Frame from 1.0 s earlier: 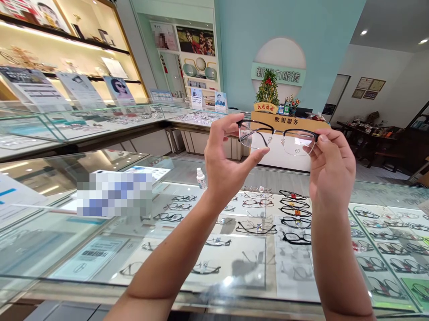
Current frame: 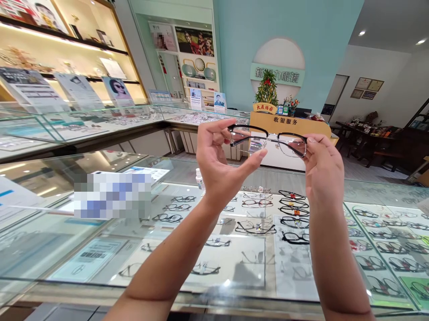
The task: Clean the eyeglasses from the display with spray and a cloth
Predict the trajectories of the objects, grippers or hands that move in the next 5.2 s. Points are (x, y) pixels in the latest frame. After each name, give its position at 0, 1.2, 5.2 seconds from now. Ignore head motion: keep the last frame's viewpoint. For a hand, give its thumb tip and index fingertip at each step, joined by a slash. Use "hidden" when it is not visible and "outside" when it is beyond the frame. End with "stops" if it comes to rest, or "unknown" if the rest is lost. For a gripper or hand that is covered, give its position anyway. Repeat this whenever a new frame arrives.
black half-rim eyeglasses: (269, 140) (249, 165) (256, 214)
brown round eyeglasses: (257, 202) (257, 202) (258, 169)
left hand: (269, 160)/(234, 123) (252, 139)/(265, 157) unknown
right hand: (308, 138)/(303, 140) (261, 166)/(251, 152) (267, 171)/(258, 169)

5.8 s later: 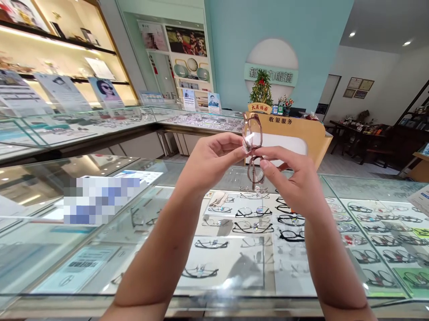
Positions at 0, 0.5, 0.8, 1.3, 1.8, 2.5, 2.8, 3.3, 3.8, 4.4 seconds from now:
brown round eyeglasses: (253, 150) (252, 149) (256, 152) (257, 153) (262, 159) (272, 147) (281, 144) (292, 140) (286, 156) (263, 184)
left hand: (257, 150)/(251, 148) (258, 153)/(249, 148) (260, 155)/(251, 151) (255, 148)/(248, 148) (226, 138)/(232, 134) (262, 163)/(266, 161) (261, 158)/(265, 160) (263, 169)/(271, 167) (199, 168)/(183, 161) (207, 180)/(191, 172)
right hand: (261, 161)/(248, 154) (259, 155)/(257, 154) (256, 155)/(254, 159) (257, 155)/(260, 160) (264, 159)/(266, 164) (273, 146)/(278, 153) (283, 144)/(289, 150) (294, 139)/(298, 148) (287, 158)/(294, 163) (259, 186)/(266, 187)

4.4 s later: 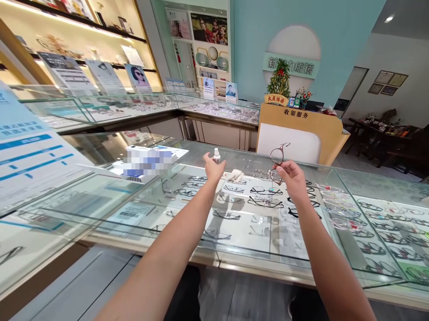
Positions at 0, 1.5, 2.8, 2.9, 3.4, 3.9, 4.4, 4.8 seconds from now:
brown round eyeglasses: (277, 165) (267, 170) (280, 165) (280, 164) (280, 164) (281, 164) (283, 163) (279, 164)
small white spray bottle: (217, 158) (255, 167) (226, 151) (216, 151) (212, 157) (213, 159) stops
beige cleaning cloth: (235, 176) (235, 176) (235, 176) (235, 176) (235, 176) (235, 176) (237, 175) (249, 158)
left hand: (224, 161)/(211, 153) (255, 158)/(256, 169) (232, 153)/(230, 155) (221, 154)/(220, 153) (217, 162)/(214, 158) (221, 155)/(216, 146) (234, 174)/(229, 170) (242, 156)/(236, 157)
right hand: (274, 165)/(279, 169) (265, 168)/(270, 173) (278, 163)/(283, 168) (278, 163)/(284, 168) (278, 163)/(284, 169) (279, 162)/(285, 168) (281, 162)/(288, 167) (278, 163)/(283, 169)

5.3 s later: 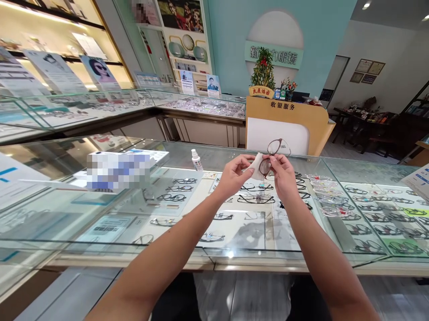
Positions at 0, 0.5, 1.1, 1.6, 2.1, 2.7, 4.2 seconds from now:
brown round eyeglasses: (270, 156) (263, 159) (260, 160) (261, 159) (260, 161) (254, 169) (251, 169)
beige cleaning cloth: (255, 164) (255, 173) (252, 172) (255, 172) (244, 162) (244, 160) (231, 157)
left hand: (256, 167)/(247, 170) (262, 168)/(256, 168) (259, 164)/(257, 171) (263, 171)/(261, 170) (238, 149)/(250, 157) (247, 156)/(251, 161) (233, 144)/(239, 158)
right hand: (269, 155)/(272, 160) (262, 161)/(264, 164) (259, 163)/(261, 166) (259, 161)/(260, 163) (260, 161)/(262, 166) (252, 169)/(254, 174) (252, 169)/(256, 173)

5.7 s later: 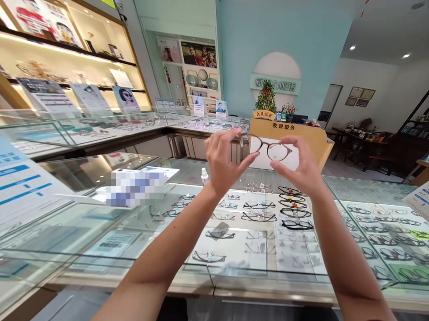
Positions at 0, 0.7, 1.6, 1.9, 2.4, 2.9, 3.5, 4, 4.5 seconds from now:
brown round eyeglasses: (267, 147) (272, 137) (274, 137) (273, 137) (275, 139) (274, 139) (274, 138) (272, 141) (271, 142)
left hand: (259, 155)/(241, 132) (266, 145)/(244, 126) (270, 149)/(246, 128) (269, 148)/(244, 128) (271, 151)/(244, 128) (271, 150)/(245, 131) (270, 151)/(244, 129) (270, 153)/(241, 130) (267, 153)/(239, 130)
right hand: (268, 161)/(277, 143) (280, 151)/(293, 131) (283, 150)/(295, 130) (284, 150)/(294, 129) (284, 152)/(295, 131) (283, 153)/(294, 133) (283, 156)/(297, 131) (283, 159)/(297, 134) (279, 160)/(296, 136)

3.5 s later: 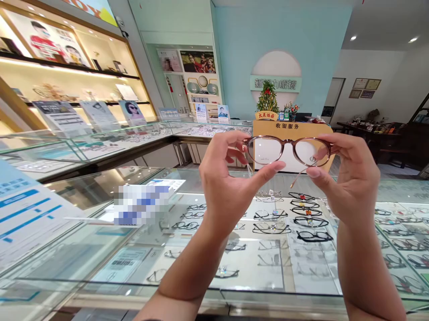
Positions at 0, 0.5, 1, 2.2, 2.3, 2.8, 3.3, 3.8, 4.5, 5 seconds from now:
brown round eyeglasses: (289, 149) (287, 152) (285, 154) (222, 146) (222, 147) (217, 148) (219, 149) (218, 151) (221, 148) (228, 139)
left hand: (284, 163)/(253, 141) (284, 167)/(251, 142) (281, 167)/(248, 142) (209, 160)/(190, 138) (208, 161)/(190, 138) (203, 165)/(182, 141) (205, 162)/(183, 142) (204, 167)/(188, 143) (209, 162)/(198, 142) (220, 153)/(196, 129)
right hand: (300, 168)/(315, 138) (300, 171)/(315, 141) (296, 173)/(313, 144) (238, 161)/(251, 141) (238, 162)/(251, 142) (235, 165)/(249, 142) (237, 163)/(248, 143) (232, 167)/(247, 143) (233, 161)/(244, 141) (244, 155)/(255, 127)

